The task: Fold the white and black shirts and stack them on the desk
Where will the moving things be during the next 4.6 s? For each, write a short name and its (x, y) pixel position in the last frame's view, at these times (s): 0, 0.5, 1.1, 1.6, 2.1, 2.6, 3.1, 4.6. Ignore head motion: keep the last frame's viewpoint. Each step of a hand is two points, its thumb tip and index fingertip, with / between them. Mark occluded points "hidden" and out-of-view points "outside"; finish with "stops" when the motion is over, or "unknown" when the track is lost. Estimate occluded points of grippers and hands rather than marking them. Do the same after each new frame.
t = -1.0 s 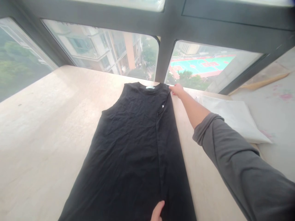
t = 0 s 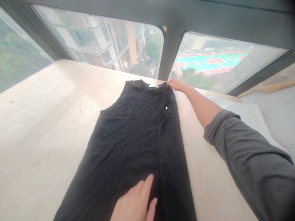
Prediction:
black sleeveless shirt: (136, 147) (136, 142) (138, 142) (138, 148) (136, 161) (135, 163) (135, 161) (164, 168)
left hand: (149, 199)/(154, 178) (162, 118)/(164, 116) (154, 116)/(153, 117) (159, 160)/(159, 150) outside/(165, 210) outside/(152, 216) outside/(66, 209) outside
right hand: (169, 84)/(167, 85) (170, 88)/(168, 86) (171, 84)/(170, 84) (167, 123)/(163, 115) (178, 170)/(171, 154) (177, 188)/(172, 171) (171, 214)/(165, 192) (184, 206)/(174, 190)

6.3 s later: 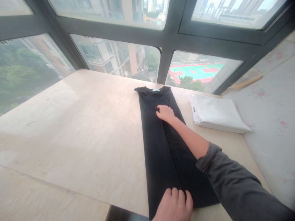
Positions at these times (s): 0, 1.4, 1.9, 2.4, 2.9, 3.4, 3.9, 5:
black sleeveless shirt: (167, 141) (166, 134) (168, 135) (170, 136) (169, 137) (170, 142) (169, 144) (172, 160)
right hand: (158, 111)/(157, 108) (150, 93)/(150, 93) (158, 109)/(155, 107) (169, 118)/(165, 115) (185, 159)/(177, 151) (185, 173)/(177, 162) (184, 186)/(177, 172) outside

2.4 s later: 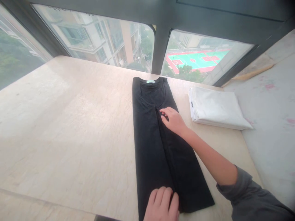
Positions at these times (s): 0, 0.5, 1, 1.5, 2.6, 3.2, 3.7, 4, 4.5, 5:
black sleeveless shirt: (164, 136) (162, 138) (164, 143) (162, 146) (165, 165) (172, 170) (162, 142) stops
right hand: (163, 117)/(159, 113) (179, 161)/(171, 153) (178, 177)/(171, 165) (177, 191)/(170, 176) outside (218, 170)/(208, 162) (184, 133)/(181, 128) (184, 133)/(181, 128) (184, 133)/(181, 126) (184, 133)/(180, 128)

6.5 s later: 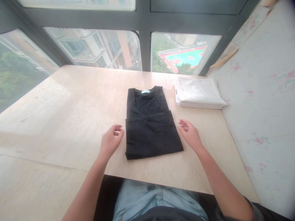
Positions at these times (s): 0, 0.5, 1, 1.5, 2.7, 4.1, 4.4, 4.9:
black sleeveless shirt: (151, 123) (150, 122) (149, 124) (149, 125) (160, 144) (152, 143) stops
left hand: (124, 130)/(122, 128) (131, 156)/(125, 148) (128, 158)/(125, 153) (151, 142)/(151, 131) (140, 188)/(150, 181) (128, 127)/(128, 124) (128, 125)/(126, 126) (126, 126)/(124, 124)
right hand: (180, 126)/(179, 120) (182, 145)/(180, 140) (181, 147)/(178, 141) (160, 141)/(156, 131) (186, 190)/(175, 177) (171, 120)/(170, 114) (171, 119)/(170, 115) (170, 116)/(171, 111)

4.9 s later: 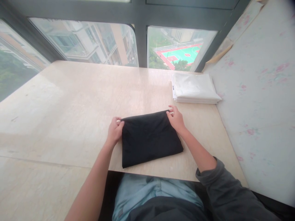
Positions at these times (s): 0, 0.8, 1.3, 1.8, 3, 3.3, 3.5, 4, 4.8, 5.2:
black sleeveless shirt: (149, 138) (149, 137) (149, 137) (158, 143) (200, 120) (212, 58) (206, 69) (197, 82) (197, 84) (197, 85)
left hand: (124, 122)/(122, 121) (133, 125)/(130, 117) (144, 130)/(138, 118) (133, 146)/(128, 134) (162, 108)/(160, 113) (184, 52)/(180, 55) (183, 76)/(180, 78) (181, 92)/(178, 92) (160, 118)/(160, 118) (156, 126)/(157, 126)
right hand: (168, 112)/(168, 107) (163, 118)/(160, 111) (154, 125)/(153, 115) (173, 135)/(174, 123) (241, 107)/(241, 113) (257, 52)/(258, 54) (231, 74)/(231, 74) (221, 89)/(222, 86) (217, 96)/(218, 91) (189, 122)/(187, 115)

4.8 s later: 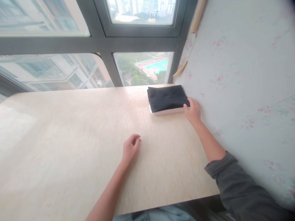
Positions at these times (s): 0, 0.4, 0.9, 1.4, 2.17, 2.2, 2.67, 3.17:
left hand: (139, 139)/(140, 138) (136, 149)/(137, 149) (139, 154)/(141, 153) stops
right hand: (187, 106)/(187, 101) (168, 137)/(165, 130) (151, 154)/(147, 155) (152, 154)/(148, 155) (151, 154)/(147, 155) (151, 154)/(147, 155) (173, 96)/(173, 93) (167, 101)/(167, 101)

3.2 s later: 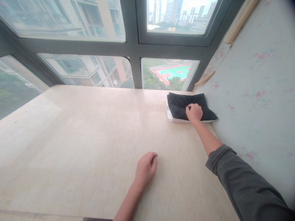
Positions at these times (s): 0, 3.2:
right hand: (187, 108)/(187, 108) (154, 135)/(152, 125)

